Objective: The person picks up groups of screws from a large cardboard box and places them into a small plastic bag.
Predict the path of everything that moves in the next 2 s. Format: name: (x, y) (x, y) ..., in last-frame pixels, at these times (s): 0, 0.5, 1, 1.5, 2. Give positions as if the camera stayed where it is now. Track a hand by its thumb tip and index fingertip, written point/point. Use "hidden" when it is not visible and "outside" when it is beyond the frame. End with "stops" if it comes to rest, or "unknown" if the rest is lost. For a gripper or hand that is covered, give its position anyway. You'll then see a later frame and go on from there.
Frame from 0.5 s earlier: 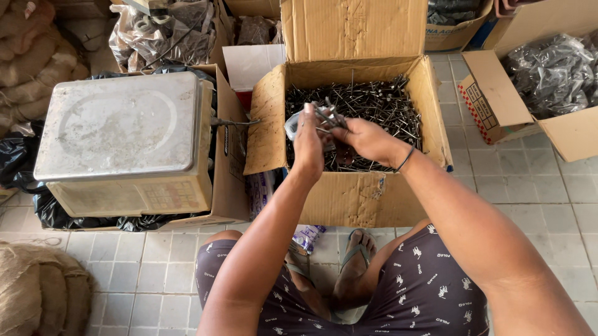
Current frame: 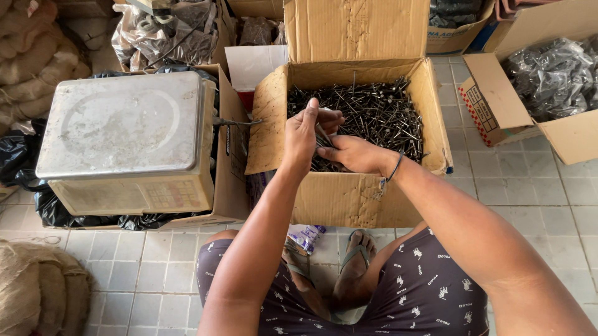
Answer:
bunch of dark screws: (324, 137) (337, 113) (323, 113) (322, 138) (328, 131)
left hand: (313, 99)/(336, 115) (284, 103)/(312, 100) (269, 117)/(300, 108) (314, 102)/(308, 77) (324, 115)/(316, 125)
right hand: (318, 143)/(331, 155) (327, 107)/(325, 123) (310, 108)/(307, 119) (318, 145)/(320, 151) (318, 133)/(324, 141)

